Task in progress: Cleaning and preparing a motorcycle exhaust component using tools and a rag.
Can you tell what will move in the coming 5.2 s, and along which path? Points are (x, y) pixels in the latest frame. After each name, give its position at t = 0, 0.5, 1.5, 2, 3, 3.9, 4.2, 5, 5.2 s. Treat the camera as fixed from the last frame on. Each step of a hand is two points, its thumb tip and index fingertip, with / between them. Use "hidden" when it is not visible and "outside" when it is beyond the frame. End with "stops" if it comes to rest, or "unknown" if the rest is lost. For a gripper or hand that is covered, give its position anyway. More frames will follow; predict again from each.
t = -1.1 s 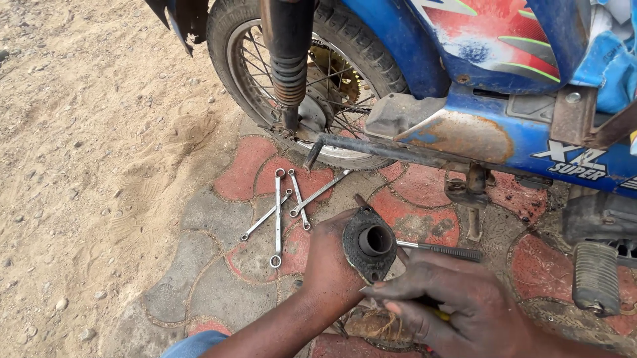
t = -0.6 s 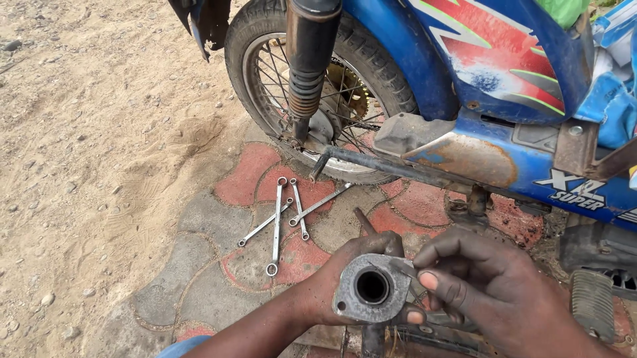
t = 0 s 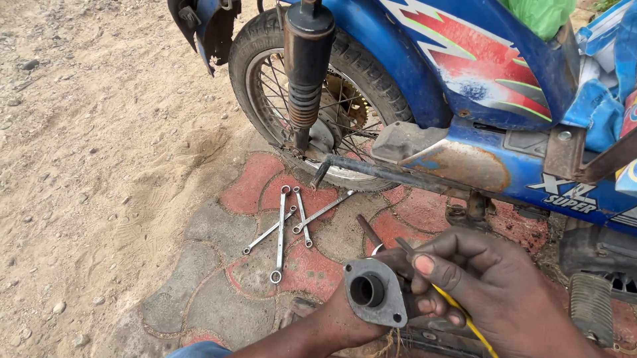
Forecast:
motorcycle exhaust pipe with flange: (374, 293) (377, 326) (362, 292) (362, 283) (376, 297) (386, 305) (389, 304) (357, 278) (361, 271)
yellow hacksaw blade scraper: (448, 298) (431, 302) (427, 309) (431, 308) (410, 330) (430, 328) (449, 326) (405, 299) (409, 286)
left hand: (424, 311)/(418, 284) (385, 356)/(369, 317) (384, 317)/(378, 291) (381, 309)/(377, 281) (377, 329)/(383, 286) (393, 340)/(398, 296) (403, 318)/(396, 290) (392, 272)/(371, 261) (393, 276)/(382, 258)
right hand: (429, 263)/(424, 261) (415, 317)/(398, 300) (407, 324)/(390, 305) (412, 319)/(392, 299) (396, 342)/(364, 320) (416, 343)/(390, 332) (425, 355)/(405, 345) (408, 304)/(399, 284) (413, 293)/(405, 277)

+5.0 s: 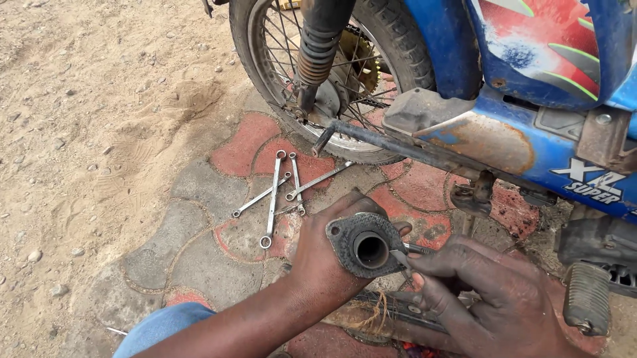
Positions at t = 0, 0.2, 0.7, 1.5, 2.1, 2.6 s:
motorcycle exhaust pipe with flange: (367, 249) (372, 242) (377, 236) (379, 236) (372, 284) (368, 286)
yellow hacksaw blade scraper: (416, 274) (421, 261) (425, 258) (448, 281) (435, 272) (439, 278)
left hand: (407, 246)/(384, 232) (406, 250)/(396, 230) (404, 249)/(399, 229) (399, 241)/(401, 221) (386, 312)/(398, 280) (376, 314)/(385, 284)
right hand: (418, 280)/(412, 259) (425, 268)/(419, 252) (427, 274)/(422, 261) (421, 280)/(422, 266) (424, 287)/(403, 265) (428, 297)/(408, 274)

